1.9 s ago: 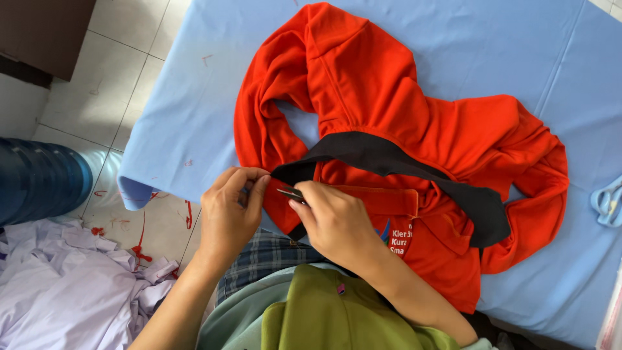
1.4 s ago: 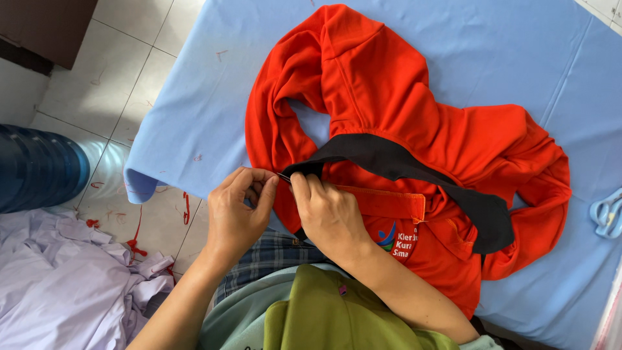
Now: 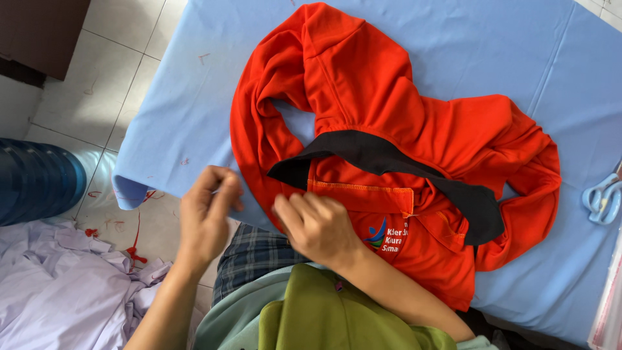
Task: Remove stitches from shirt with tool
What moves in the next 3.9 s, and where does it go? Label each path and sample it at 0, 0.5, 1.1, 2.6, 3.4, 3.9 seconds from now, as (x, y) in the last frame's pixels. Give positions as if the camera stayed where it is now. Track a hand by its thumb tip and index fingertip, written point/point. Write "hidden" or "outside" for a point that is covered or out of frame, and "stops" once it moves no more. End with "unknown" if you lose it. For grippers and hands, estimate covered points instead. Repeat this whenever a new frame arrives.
red polo shirt with black collar: (394, 141) (395, 141) (410, 146) (408, 145) (411, 146) (426, 163)
black thread snips: (369, 208) (461, 233) (447, 227) (414, 216) (564, 271) outside
left hand: (228, 176)/(239, 185) (136, 170)/(137, 172) (423, 209)/(426, 205) (400, 217)/(398, 208) (282, 221)/(281, 222) (392, 191)/(429, 174)
right hand: (282, 208)/(279, 206) (432, 221)/(426, 219) (422, 214)/(418, 212) (408, 229)/(388, 242) (535, 264)/(535, 250) (617, 240)/(590, 221)

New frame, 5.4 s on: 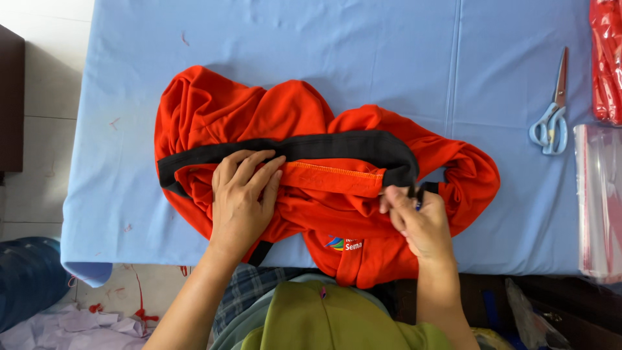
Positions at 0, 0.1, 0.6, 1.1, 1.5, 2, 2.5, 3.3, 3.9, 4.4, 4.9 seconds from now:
red polo shirt with black collar: (316, 180) (318, 181) (326, 181) (311, 168) (310, 170) stops
black thread snips: (416, 197) (405, 197) (404, 202) (402, 206) (403, 207) (406, 206) (383, 209) (386, 200) (377, 202) (374, 202) (359, 206)
left hand: (277, 171)/(281, 160) (278, 171)/(281, 161) (320, 184)/(331, 168) (363, 175)/(362, 177) (356, 165)/(356, 171) (363, 181)/(362, 183) (362, 183)/(359, 185) (345, 185)/(348, 184) (341, 186)/(341, 187) (341, 189)/(341, 191) (338, 189)/(335, 193)
right hand: (391, 190)/(385, 200) (382, 192)/(377, 202) (376, 200)/(369, 204) (374, 202)/(367, 205) (374, 202)/(367, 199) (378, 203)/(374, 203) (376, 213)/(385, 204) (381, 201)/(377, 197) (373, 207)/(372, 200) (369, 206)/(371, 191) (358, 214)/(364, 208)

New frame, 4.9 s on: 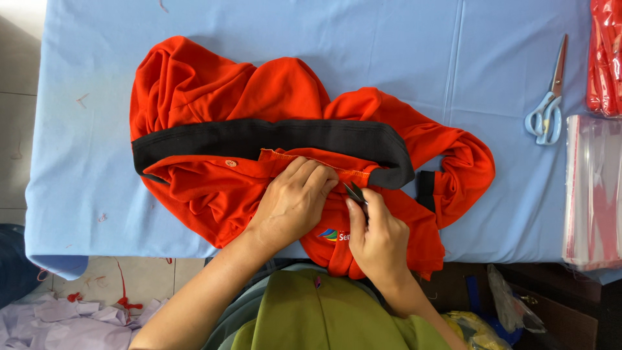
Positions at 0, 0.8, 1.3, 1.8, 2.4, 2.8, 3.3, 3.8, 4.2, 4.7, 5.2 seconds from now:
black thread snips: (356, 194) (352, 189) (354, 206) (345, 172) (338, 175) (309, 181) (308, 184) (310, 184) (332, 176) (323, 181) (310, 181)
left hand: (335, 176)/(331, 180) (324, 173)/(324, 177) (257, 147)/(264, 147) (291, 165)/(293, 172) (291, 169)/(289, 175) (290, 172)/(289, 178) (292, 172)/(290, 178) (292, 173)/(289, 177) (301, 166)/(301, 166) (293, 168)/(293, 170) (292, 174)/(290, 179)
right hand: (354, 203)/(361, 196) (350, 194)/(353, 190) (345, 205)/(344, 197) (336, 171)/(334, 167) (330, 177)/(331, 170) (308, 188)/(315, 181) (308, 189)/(314, 183) (311, 189)/(314, 185) (328, 178)/(323, 178) (318, 185)/(320, 183) (306, 187)/(312, 181)

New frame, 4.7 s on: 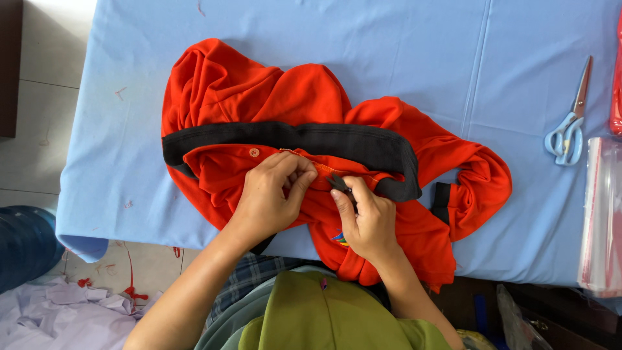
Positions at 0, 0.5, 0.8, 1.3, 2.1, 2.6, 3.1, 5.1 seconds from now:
red polo shirt with black collar: (327, 163) (325, 163) (326, 164) (325, 165) (319, 172) (331, 171) (339, 171) (394, 180)
black thread snips: (342, 187) (329, 185) (328, 185) (364, 182) (377, 211) (428, 147) (431, 146) hidden
left hand: (314, 172)/(314, 174) (314, 178)/(311, 182) (314, 178)/(312, 183) (206, 176)/(210, 185) (119, 220)/(114, 221) (304, 162)/(307, 173) (308, 157)/(309, 159) (201, 112)/(221, 143)
right hand: (337, 190)/(339, 188) (325, 192)/(331, 186) (324, 189)/(332, 183) (358, 184)/(351, 185) (389, 187)/(364, 183) (406, 138)/(405, 161) (408, 144)/(403, 147) (610, 232)/(590, 231)

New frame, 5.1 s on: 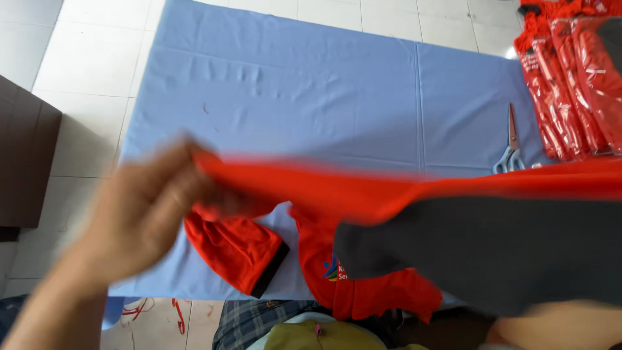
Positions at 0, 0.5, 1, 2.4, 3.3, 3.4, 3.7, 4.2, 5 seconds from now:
red polo shirt with black collar: (360, 214) (377, 138) (357, 152) (363, 162) (352, 145) (339, 151) (348, 157) (341, 151) (329, 157)
black thread snips: hidden (528, 26) (433, 234) (506, 222) (499, 196) (476, 187) (427, 194) (403, 248) (459, 223)
left hand: (208, 167)/(219, 184) (273, 81)/(268, 36) (267, 219)/(269, 209) (208, 220)/(185, 209) (241, 195)/(242, 186) (272, 203)/(273, 194) (286, 241)/(281, 217) (214, 237)/(222, 233) (172, 180)/(184, 178)
right hand: (568, 243)/(555, 246) (527, 0)/outside (405, 222)/(409, 212) (480, 208)/(491, 216) (503, 179)/(502, 181) (480, 169)/(474, 171) (404, 191)/(410, 175) (389, 275)/(396, 234) (426, 214)/(435, 215)

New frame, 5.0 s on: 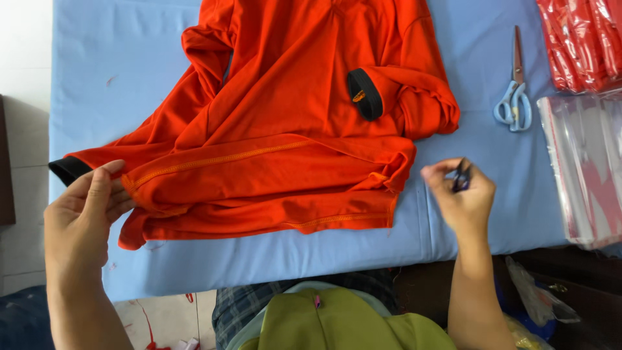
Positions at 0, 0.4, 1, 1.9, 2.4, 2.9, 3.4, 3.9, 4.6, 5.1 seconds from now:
red polo shirt with black collar: (301, 117) (287, 111) (292, 108) (289, 105) (277, 110) (290, 107) (286, 111) (280, 114) (284, 113) (288, 109)
black thread snips: (461, 177) (462, 171) (494, 168) (370, 191) (308, 231) (253, 224) (256, 216) (232, 230) (248, 215) (242, 225)
left hand: (106, 170)/(125, 164) (115, 192)/(114, 171) (129, 179)/(128, 182) (194, 206)/(194, 207) (190, 238)/(186, 227) (210, 214)/(210, 217) (192, 223)/(195, 233) (193, 227)/(196, 237) (125, 291)/(135, 285) (205, 241)/(202, 247)
right hand: (423, 170)/(433, 169) (434, 167)/(442, 177) (495, 152)/(483, 158) (349, 189)/(352, 187) (277, 231)/(263, 230) (232, 217)/(215, 202) (233, 226)/(226, 206) (227, 236)/(235, 228) (238, 226)/(245, 231) (233, 233)/(239, 232)

